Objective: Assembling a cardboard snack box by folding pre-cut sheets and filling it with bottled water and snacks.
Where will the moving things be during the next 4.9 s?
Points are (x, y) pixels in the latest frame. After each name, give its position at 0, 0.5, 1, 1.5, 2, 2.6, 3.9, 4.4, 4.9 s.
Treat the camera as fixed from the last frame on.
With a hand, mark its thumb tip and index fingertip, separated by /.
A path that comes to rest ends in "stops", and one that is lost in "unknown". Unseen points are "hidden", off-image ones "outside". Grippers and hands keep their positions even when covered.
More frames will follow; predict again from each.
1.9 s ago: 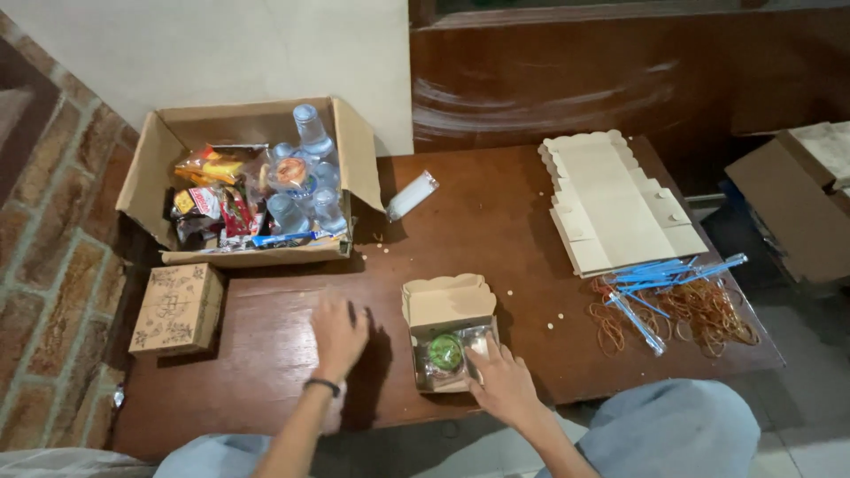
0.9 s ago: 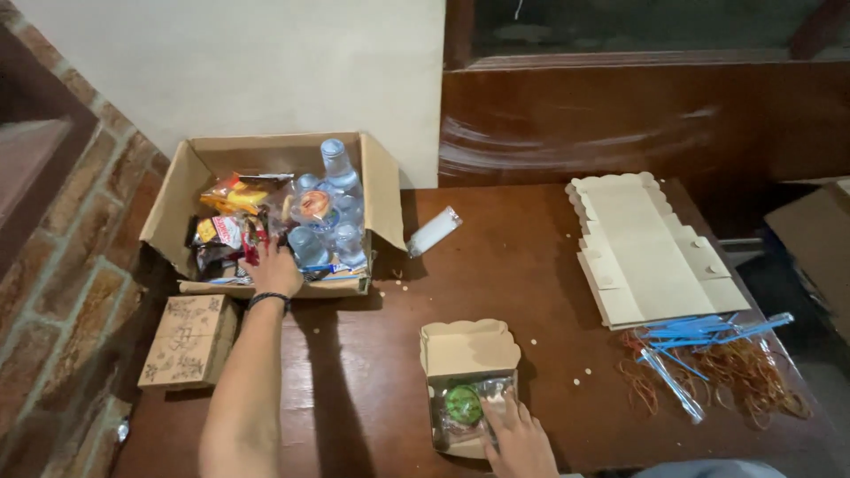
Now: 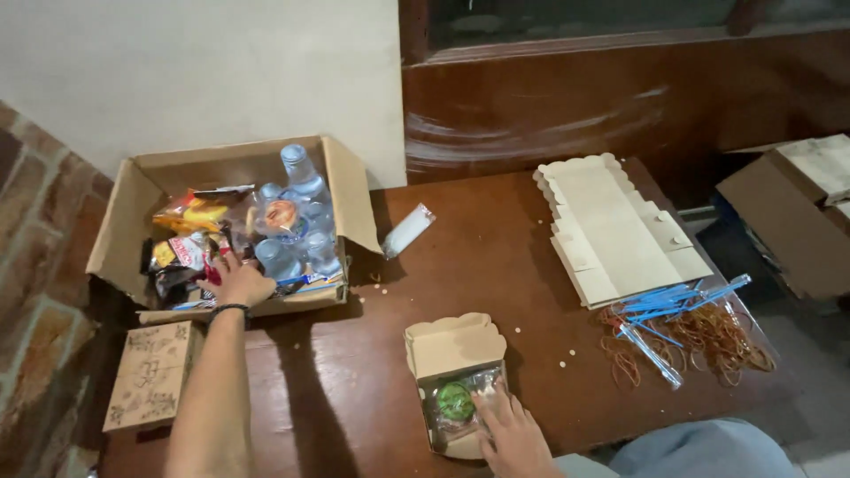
red, white and dark biscuit packet: hidden (229, 272) (469, 454) (500, 380) (454, 412) (446, 407) stops
left hand: (271, 282)/(259, 264) (268, 305)/(270, 273) outside (439, 443)/(420, 403) (446, 447)/(418, 396) (444, 448)/(420, 396) (441, 438)/(425, 406) stops
right hand: (480, 433)/(474, 395) (478, 419)/(476, 387) (486, 426)/(457, 422) (510, 392)/(521, 362) (463, 425)/(467, 388) (457, 433)/(450, 406) (547, 389)/(543, 372) (638, 360)/(633, 340) (640, 358)/(653, 366)

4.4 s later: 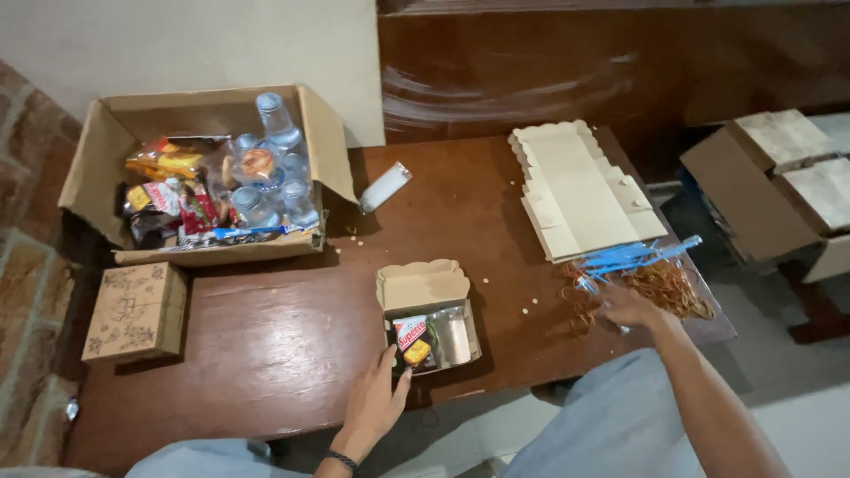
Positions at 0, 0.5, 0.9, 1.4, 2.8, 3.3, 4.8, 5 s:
blue straw in clear wrapper: (602, 299) (603, 289) (600, 277) (470, 295) (432, 343) (432, 343) hidden hidden
right hand: (595, 308)/(592, 292) (596, 307)/(608, 314) (609, 291)/(605, 288) (482, 328)/(469, 300) (471, 315)/(479, 281) (496, 326)/(471, 295) (484, 365)/(461, 308) (485, 363)/(460, 309)

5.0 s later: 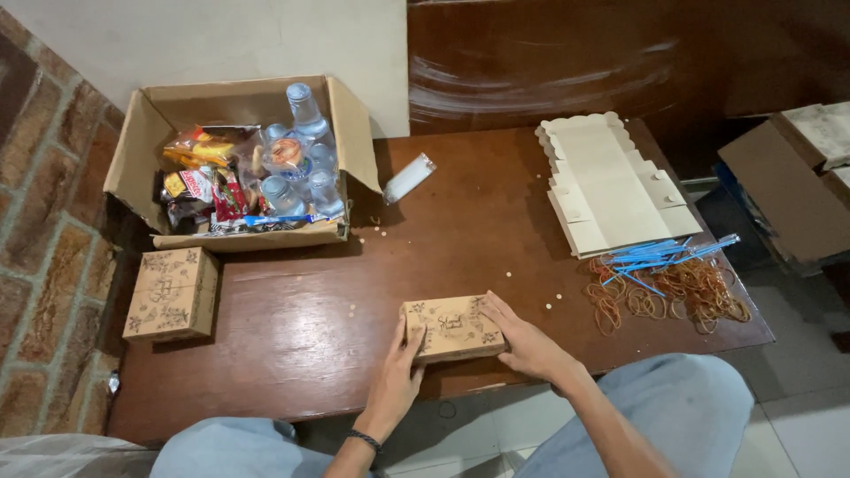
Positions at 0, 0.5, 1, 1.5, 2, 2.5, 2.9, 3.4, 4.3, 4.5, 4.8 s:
small brown cardboard snack box with floral lid: (453, 328) (450, 326) (447, 325) (435, 326) stops
brown rubber band: hidden hidden hidden hidden hidden (609, 300) (604, 314) (542, 306) (438, 349) (437, 344) (428, 346)
left hand: (417, 370)/(421, 325) (426, 367)/(420, 327) (429, 380)/(411, 324) (428, 377)/(408, 325) (417, 377)/(404, 323) (403, 380)/(395, 325) (407, 374)/(395, 323) (402, 364)/(395, 323) (432, 352)/(439, 343) (420, 349)/(419, 354) (403, 352)/(418, 336)
right hand: (505, 358)/(482, 303) (492, 363)/(481, 304) (489, 357)/(478, 300) (531, 328)/(526, 280) (601, 319)/(606, 315) (606, 318)/(613, 312) (609, 310)/(609, 299) (539, 296)/(533, 293) (445, 345)/(441, 342) (455, 335)/(456, 333) (444, 352)/(444, 350)

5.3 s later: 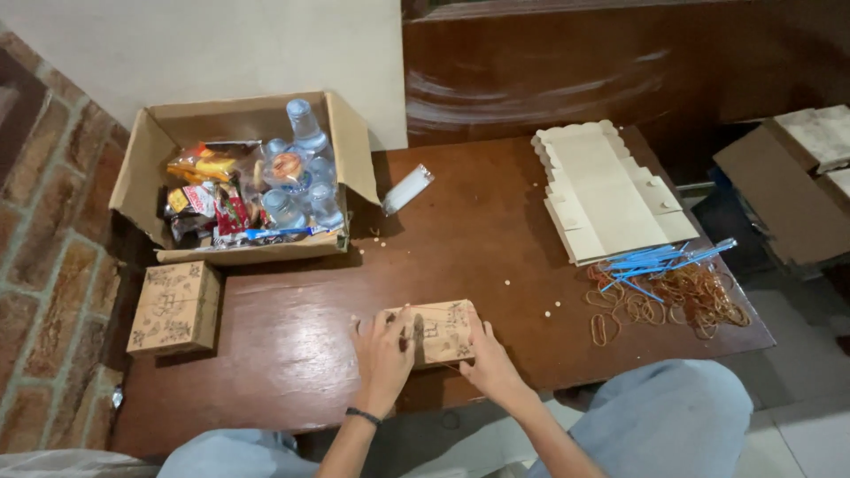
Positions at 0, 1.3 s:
left hand: (407, 340)/(410, 308) (453, 290)/(448, 294)
right hand: (464, 365)/(469, 304) (449, 362)/(473, 325)

